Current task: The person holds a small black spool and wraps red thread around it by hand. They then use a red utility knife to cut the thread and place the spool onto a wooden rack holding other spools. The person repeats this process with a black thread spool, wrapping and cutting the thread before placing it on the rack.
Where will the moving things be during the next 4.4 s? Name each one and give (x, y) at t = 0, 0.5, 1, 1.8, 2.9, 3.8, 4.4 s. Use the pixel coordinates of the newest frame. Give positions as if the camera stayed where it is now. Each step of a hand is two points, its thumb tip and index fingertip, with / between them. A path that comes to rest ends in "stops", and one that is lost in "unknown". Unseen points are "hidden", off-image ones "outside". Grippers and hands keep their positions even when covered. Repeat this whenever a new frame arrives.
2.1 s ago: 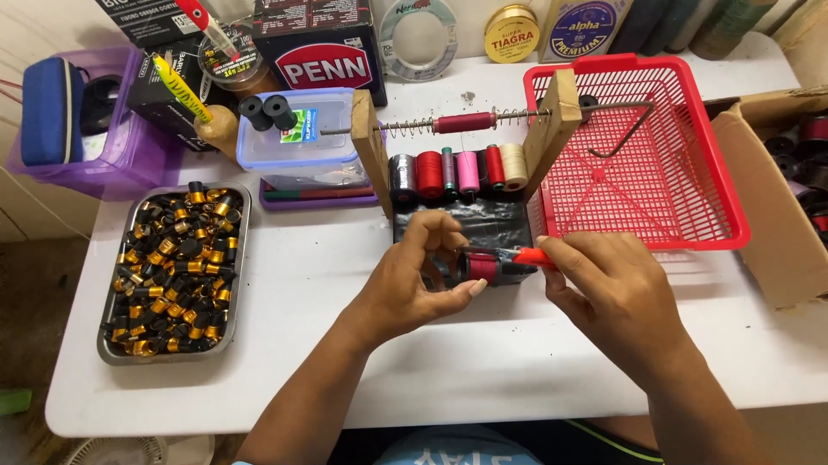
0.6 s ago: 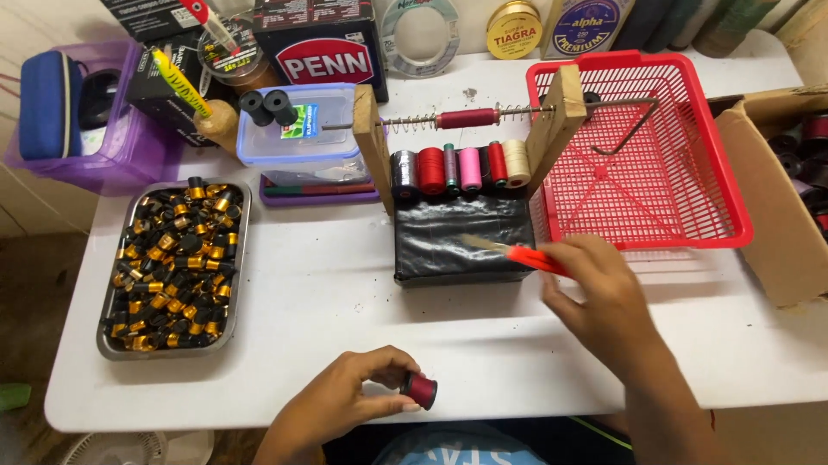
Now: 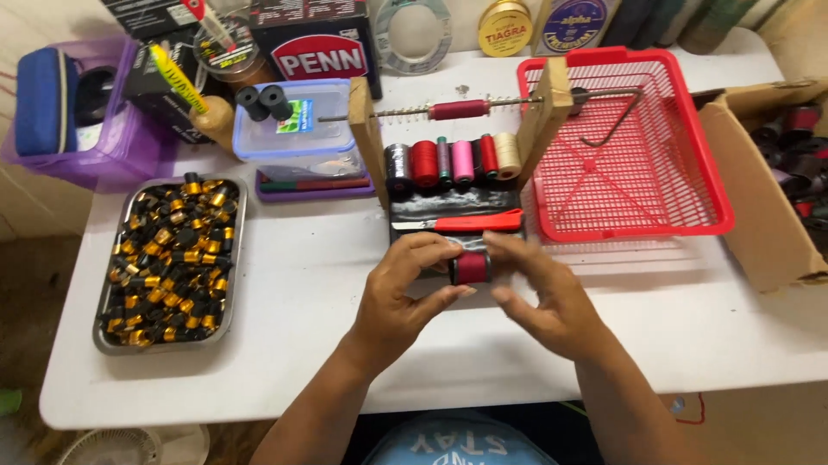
small black spool with dark red thread: (471, 267) (623, 243) (620, 96) (598, 95) stops
left hand: (464, 288)/(457, 247) (514, 341)/(501, 274) (532, 356)/(532, 311) (528, 352)/(528, 311) (521, 339)/(519, 333) (467, 173)/(469, 143) (481, 245)/(479, 210)
right hand: (492, 288)/(484, 238) (636, 272)/(646, 234) (621, 107)/(616, 87) (643, 74)/(638, 75) (710, 453)/(687, 425) (489, 130)/(478, 103) (484, 115)/(462, 70)

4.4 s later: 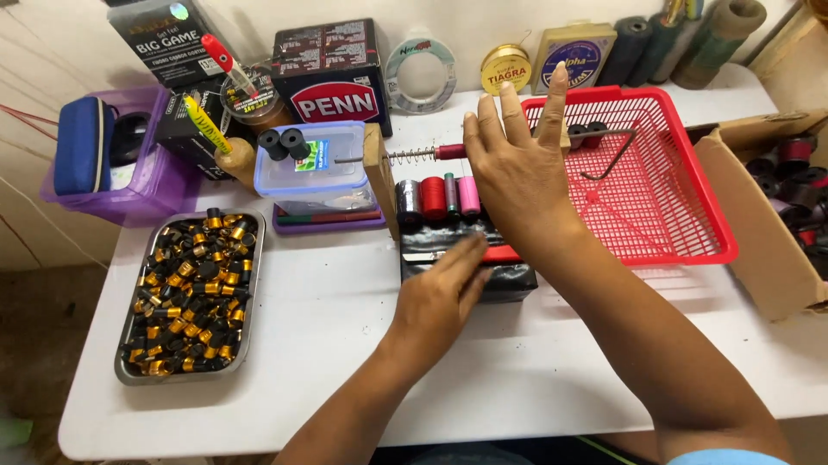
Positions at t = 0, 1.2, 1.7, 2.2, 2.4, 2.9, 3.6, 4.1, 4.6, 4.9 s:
left hand: (490, 274)/(487, 240) (538, 395)/(505, 406) (545, 400)/(524, 404) (551, 398)/(542, 405) (552, 396)/(538, 403) (548, 397)/(534, 403) (413, 352)/(400, 362) (319, 152)/(282, 103) (322, 144)/(293, 127) (325, 143)/(294, 133)
right hand: (490, 152)/(468, 112) (525, 229)/(534, 235) (538, 231)/(563, 263) (540, 231)/(559, 264) (531, 238)/(552, 269) (491, 273)/(521, 293) (475, 289)/(505, 306) (464, 302)/(490, 316) (463, 303)/(486, 313) (463, 299)/(493, 315)

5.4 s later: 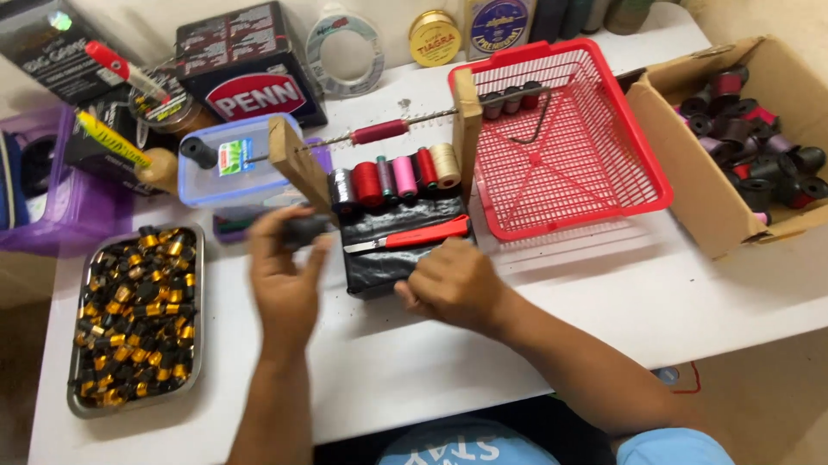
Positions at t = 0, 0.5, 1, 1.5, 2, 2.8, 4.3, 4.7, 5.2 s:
small black spool: (304, 230) (395, 266) (398, 274) (400, 282) (406, 288) (407, 279) (457, 204) (449, 199) (394, 243)
left hand: (333, 240)/(298, 211) (419, 278)/(403, 250) (432, 283)/(416, 254) (417, 288)/(412, 268) (420, 292)/(416, 275) (418, 293)/(418, 264) (379, 189)/(376, 179) (393, 192)/(395, 186) (385, 235)/(390, 236)
right hand: (398, 283)/(425, 292) (407, 263)/(404, 244) (415, 251)/(420, 254) (424, 259)/(414, 270) (433, 269)/(423, 274) (441, 253)/(425, 259) (470, 204)/(473, 181) (462, 208)/(467, 183) (419, 246)/(409, 223)

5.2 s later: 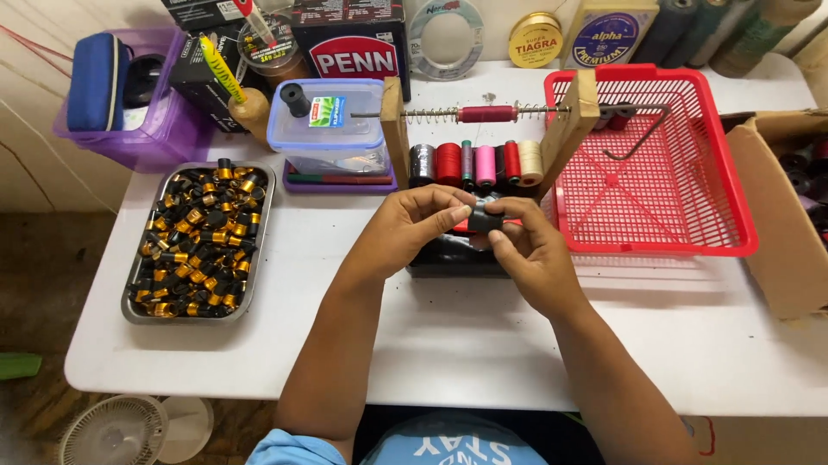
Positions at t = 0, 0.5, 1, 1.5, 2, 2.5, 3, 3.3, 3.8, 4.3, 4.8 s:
small black spool: (485, 221) (468, 236) (465, 236) (467, 240) (474, 243) (475, 240) (476, 240) (479, 242) (476, 243) (480, 252) (508, 263)
left hand: (468, 213)/(471, 216) (472, 211)/(475, 213) (463, 200)/(468, 205) (468, 205)/(471, 209) (476, 211)/(477, 214) (475, 207)/(479, 209) (476, 205)/(482, 210) (474, 203)/(482, 212) (479, 214)/(481, 213) (447, 190)/(464, 169) (482, 213)/(501, 186)
right hand: (493, 233)/(488, 208) (485, 240)/(466, 218) (483, 240)/(464, 219) (478, 245)/(468, 225) (474, 244)/(473, 226) (476, 248)/(478, 222) (477, 253)/(477, 224) (479, 250)/(481, 227) (477, 256)/(477, 230) (479, 265)/(484, 241) (501, 280)/(516, 256)

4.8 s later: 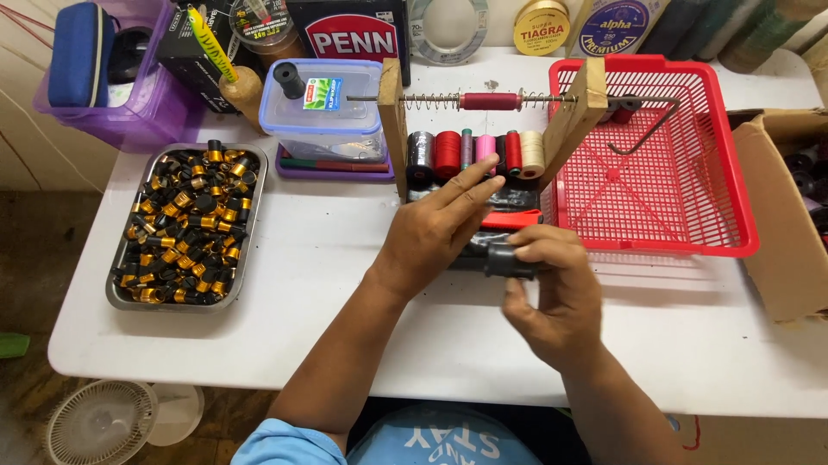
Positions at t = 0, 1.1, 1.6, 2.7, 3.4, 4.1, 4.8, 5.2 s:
small black spool: (510, 261) (552, 203) (493, 233) (555, 211) (523, 210) (480, 241) (487, 245) (542, 202)
left hand: (485, 208)/(505, 180) (526, 260)/(530, 256) (483, 216)/(487, 211) (510, 237)/(518, 226) (510, 247)/(515, 242) (477, 213)/(482, 209) (484, 211)/(489, 209) (515, 244)/(520, 236)
right hand: (501, 277)/(519, 254) (548, 208)/(562, 186) (490, 239)/(496, 217) (558, 224)/(578, 205) (524, 220)/(536, 202) (477, 252)/(485, 232) (488, 257)/(500, 235) (547, 212)/(561, 194)

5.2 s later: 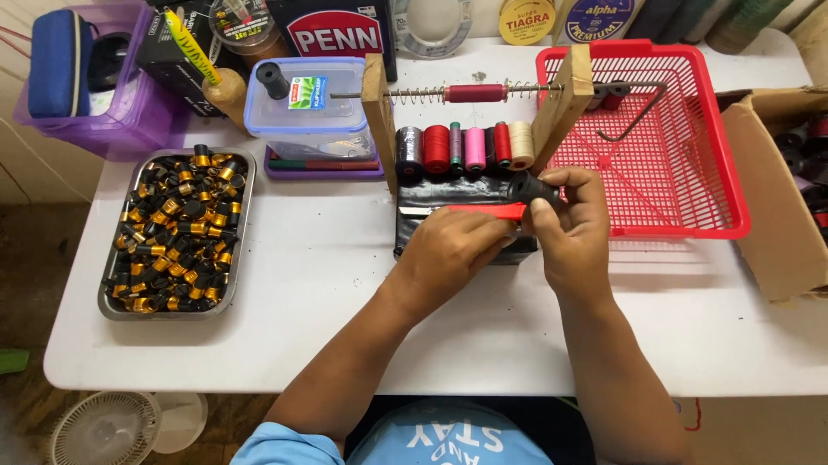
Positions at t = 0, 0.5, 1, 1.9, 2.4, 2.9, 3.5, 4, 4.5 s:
small black spool: (533, 192) (502, 203) (481, 231) (526, 194) (502, 217) (491, 227) stops
left hand: (507, 237)/(513, 228) (492, 228)/(492, 222) (469, 206)/(473, 201) (508, 231)/(514, 224) (481, 212)/(480, 209) (478, 209)/(478, 211) (480, 202)/(488, 206) (478, 201)/(485, 207) (477, 204)/(481, 208)
right hand: (538, 202)/(552, 184) (499, 217)/(509, 195) (473, 240)/(476, 220) (531, 203)/(542, 184) (491, 224)/(498, 204) (483, 235)/(487, 212) (474, 212)/(505, 176) (466, 219)/(492, 180) (474, 210)/(503, 169)

